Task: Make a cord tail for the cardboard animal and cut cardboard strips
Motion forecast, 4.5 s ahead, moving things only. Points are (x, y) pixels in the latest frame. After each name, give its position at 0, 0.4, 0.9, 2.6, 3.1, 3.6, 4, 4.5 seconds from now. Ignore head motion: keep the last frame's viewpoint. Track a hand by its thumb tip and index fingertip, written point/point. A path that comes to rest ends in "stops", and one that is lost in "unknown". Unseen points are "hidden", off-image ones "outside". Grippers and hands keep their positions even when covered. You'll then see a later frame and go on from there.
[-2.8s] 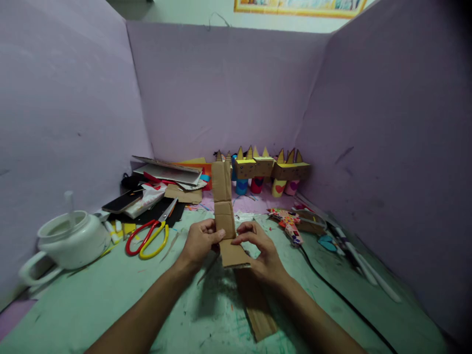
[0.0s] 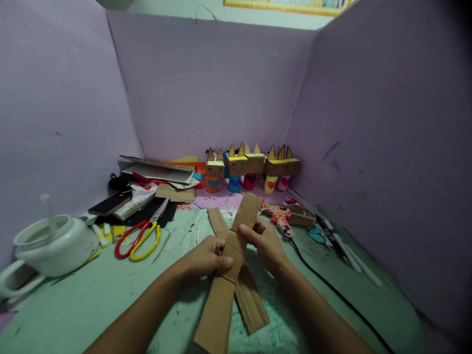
creased cardboard strip with white back: (231, 263) (229, 212) (218, 230) (234, 237) (234, 239) (234, 241) (231, 231) (229, 232)
left hand: (242, 268)/(243, 265) (211, 222)/(215, 219) (212, 224)/(210, 229) unknown
right hand: (241, 227)/(241, 221) (268, 211)/(274, 209) (240, 272)/(236, 239) (253, 271)/(241, 260) unknown

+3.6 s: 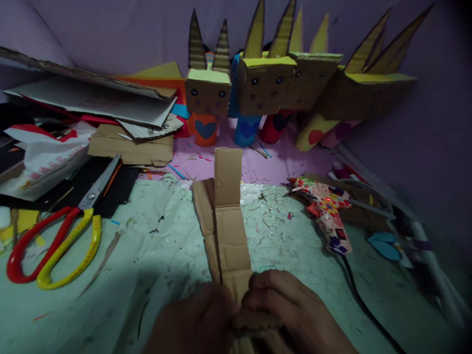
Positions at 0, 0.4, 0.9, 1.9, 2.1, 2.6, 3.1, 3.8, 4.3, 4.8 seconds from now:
creased cardboard strip with white back: (232, 246) (228, 241) (225, 237) (247, 251) (268, 250) (273, 268) (255, 284) (259, 294) (240, 311) (239, 297)
left hand: (216, 316)/(230, 317) (222, 302)/(223, 321) (216, 290)/(211, 320) (230, 293)/(221, 302) (253, 324)/(253, 292) outside/(271, 311) (258, 338)/(223, 321) (262, 345)/(250, 284) (226, 338)/(244, 297) (225, 316)/(235, 280)
right hand: (254, 321)/(243, 315) (238, 312)/(242, 307) (240, 285)/(253, 307) (240, 281)/(235, 258) (252, 291)/(248, 258) (251, 329)/(251, 291) outside/(238, 297) outside/(247, 298) outside/(231, 292) outside/(270, 260)

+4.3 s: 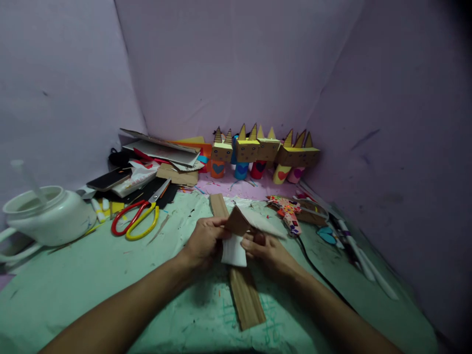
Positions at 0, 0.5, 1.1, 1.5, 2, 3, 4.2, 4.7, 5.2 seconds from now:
creased cardboard strip with white back: (237, 229) (237, 222) (240, 241) (240, 233) (250, 230) (246, 221) (250, 219) (257, 216) (254, 226)
red and yellow scissors: (142, 211) (142, 211) (142, 211) (142, 211) (142, 211) (142, 211) (134, 193) (178, 248) (193, 250)
left hand: (232, 239)/(239, 227) (231, 235)/(236, 227) (231, 249)/(234, 251) (222, 247)/(236, 254) (252, 257)/(253, 243) (248, 231)/(243, 243) (146, 201)/(130, 192) (188, 247)/(189, 235) unknown
right hand: (242, 248)/(234, 227) (237, 267)/(249, 206) (242, 267)/(239, 228) (250, 255)/(240, 234) (250, 244)/(251, 236) (249, 230)/(243, 232) (251, 227)/(246, 228) (257, 221)/(252, 220) (254, 234)/(249, 229)

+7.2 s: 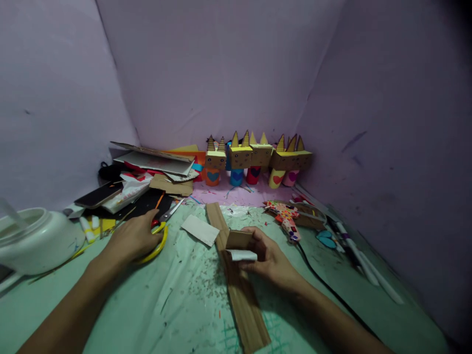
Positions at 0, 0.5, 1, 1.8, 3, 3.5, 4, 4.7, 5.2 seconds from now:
creased cardboard strip with white back: (239, 247) (237, 252) (234, 249) (231, 251) (247, 252) (237, 261) (235, 263) (236, 260) (235, 255)
left hand: (163, 229)/(157, 211) (243, 245)/(246, 235) (228, 233)/(235, 228) (227, 234)/(228, 230) (218, 247)/(222, 232) (230, 278)/(233, 260) (210, 246)/(218, 235) (225, 256)/(233, 231) (236, 268)/(244, 260)
right hand: (240, 268)/(241, 239) (238, 267)/(236, 239) (238, 257)/(244, 251) (249, 272)/(251, 275) (259, 247)/(255, 241) (245, 256)/(241, 250) (245, 257)/(241, 251) (248, 254)/(244, 249) (251, 261)/(247, 255)

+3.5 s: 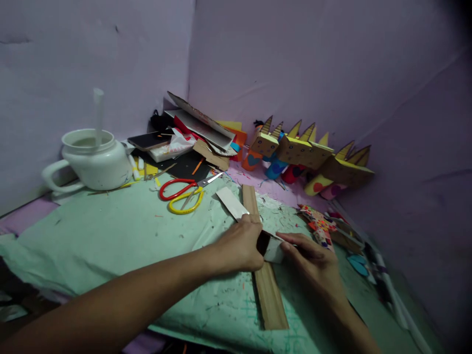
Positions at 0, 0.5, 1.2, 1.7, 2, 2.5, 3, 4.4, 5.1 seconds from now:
creased cardboard strip with white back: (270, 246) (267, 246) (273, 245) (276, 240) (273, 242) (291, 234) (285, 240) (296, 234) (298, 241)
left hand: (260, 258)/(265, 243) (248, 222)/(253, 215) (262, 237)/(275, 217) (275, 252)/(284, 248) (264, 255)/(277, 261) (277, 221)/(279, 243) (263, 234)/(277, 220) (287, 215)/(282, 224) (284, 231)/(288, 231)
right hand: (282, 245)/(277, 238) (281, 245)/(277, 239) (288, 244)/(285, 238) (294, 252)/(295, 245) (287, 259)/(290, 251) (307, 236)/(303, 232) (300, 241)/(298, 237) (317, 255)/(311, 262) (319, 277)/(301, 264)

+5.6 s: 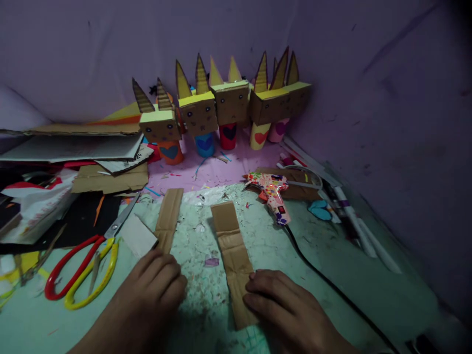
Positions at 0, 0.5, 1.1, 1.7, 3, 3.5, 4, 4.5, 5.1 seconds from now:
creased cardboard strip with white back: (235, 261) (233, 271) (231, 258) (222, 267) (220, 273) (205, 257) (230, 247) (233, 256) (234, 268)
long brown cardboard strip: (161, 252) (155, 268) stops
left hand: (185, 286)/(190, 294) (221, 309)/(236, 298) (216, 286)/(231, 288) (198, 238)/(198, 210) (194, 304)/(218, 287) (192, 298)/(212, 282) (211, 306)/(231, 261) (223, 306)/(237, 278) (235, 339)/(235, 300)
right hand: (267, 313)/(243, 302) (260, 296)/(243, 288) (255, 284)/(242, 279) (261, 271)/(237, 277) (243, 290)/(223, 279) (232, 298)/(212, 281) (235, 273)/(223, 276) (260, 306)/(253, 305) (259, 305)/(239, 299)

